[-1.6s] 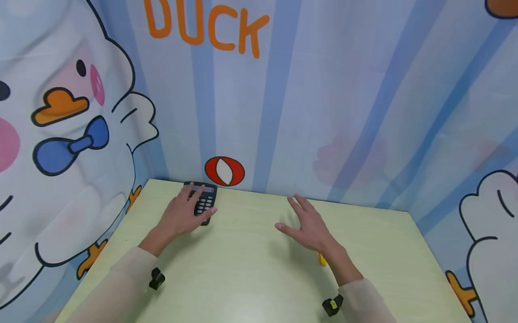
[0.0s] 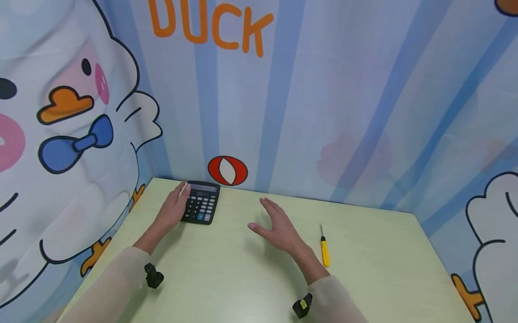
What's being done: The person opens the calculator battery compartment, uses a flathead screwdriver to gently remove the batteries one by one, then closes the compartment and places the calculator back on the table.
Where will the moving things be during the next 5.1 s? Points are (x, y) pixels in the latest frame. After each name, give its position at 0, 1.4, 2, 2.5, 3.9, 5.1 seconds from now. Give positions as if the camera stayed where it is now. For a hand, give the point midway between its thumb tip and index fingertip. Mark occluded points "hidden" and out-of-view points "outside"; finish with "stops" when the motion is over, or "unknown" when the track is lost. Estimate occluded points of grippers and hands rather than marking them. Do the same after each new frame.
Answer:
black calculator: (201, 203) (201, 203) (200, 202) (200, 203) (217, 199) (230, 199)

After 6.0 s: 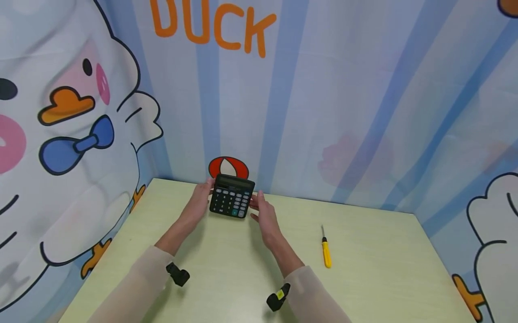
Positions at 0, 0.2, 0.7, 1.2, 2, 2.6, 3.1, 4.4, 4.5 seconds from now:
left hand: (216, 177) (216, 177) (214, 177) (213, 181) (213, 185) (213, 186) (211, 189) (215, 190) (215, 191)
right hand: (255, 191) (255, 189) (253, 188) (252, 188) (248, 191) (247, 192) (246, 191) (246, 196) (247, 196)

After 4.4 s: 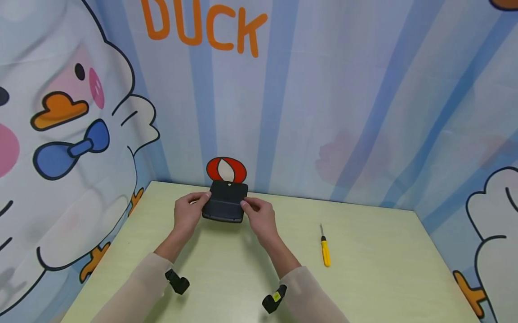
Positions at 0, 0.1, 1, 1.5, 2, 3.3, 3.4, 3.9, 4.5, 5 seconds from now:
black calculator: (226, 202) (226, 202) (224, 214) (222, 219) stops
left hand: (212, 191) (213, 192) (210, 205) (210, 209) (209, 209) (225, 214) stops
right hand: (244, 197) (244, 197) (242, 209) (240, 213) (239, 216) (233, 215) (231, 215) (225, 216) stops

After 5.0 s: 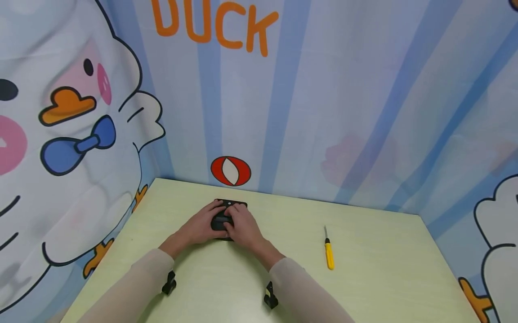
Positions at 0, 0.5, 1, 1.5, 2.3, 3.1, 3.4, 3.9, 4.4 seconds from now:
black battery cover: (224, 220) (225, 219) (233, 219) (243, 221) (253, 223) (255, 228) stops
right hand: (228, 215) (227, 214) (235, 215) (244, 216) (253, 218) (255, 222) (255, 223) (258, 223) (272, 223)

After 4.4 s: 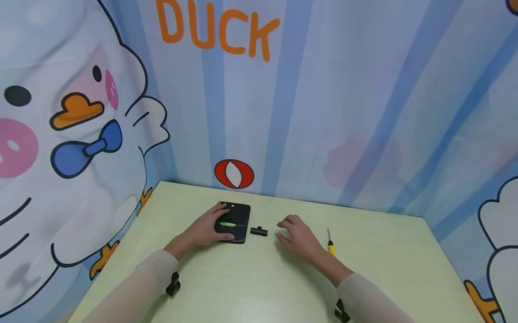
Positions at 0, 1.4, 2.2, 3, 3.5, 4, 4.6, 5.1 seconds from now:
yellow-handled screwdriver: (331, 249) (331, 249) (331, 249) (332, 251) (332, 246) (330, 244) (318, 231) (308, 225)
right hand: (275, 226) (304, 231) (321, 235) (325, 240) (327, 243) (327, 242) (315, 230) (306, 223)

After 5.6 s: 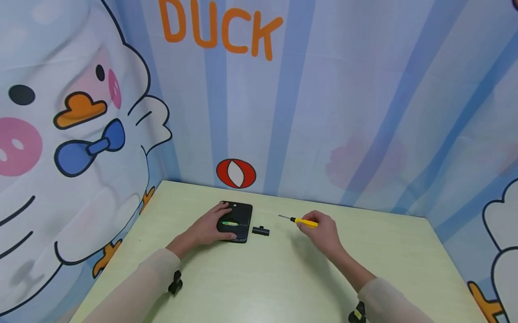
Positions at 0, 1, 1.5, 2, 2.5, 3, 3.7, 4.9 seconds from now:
yellow-handled screwdriver: (298, 221) (283, 212) (272, 212) (262, 215) (254, 214) (247, 214) stops
right hand: (296, 218) (280, 209) (269, 208) (259, 211) (252, 211) (245, 211) stops

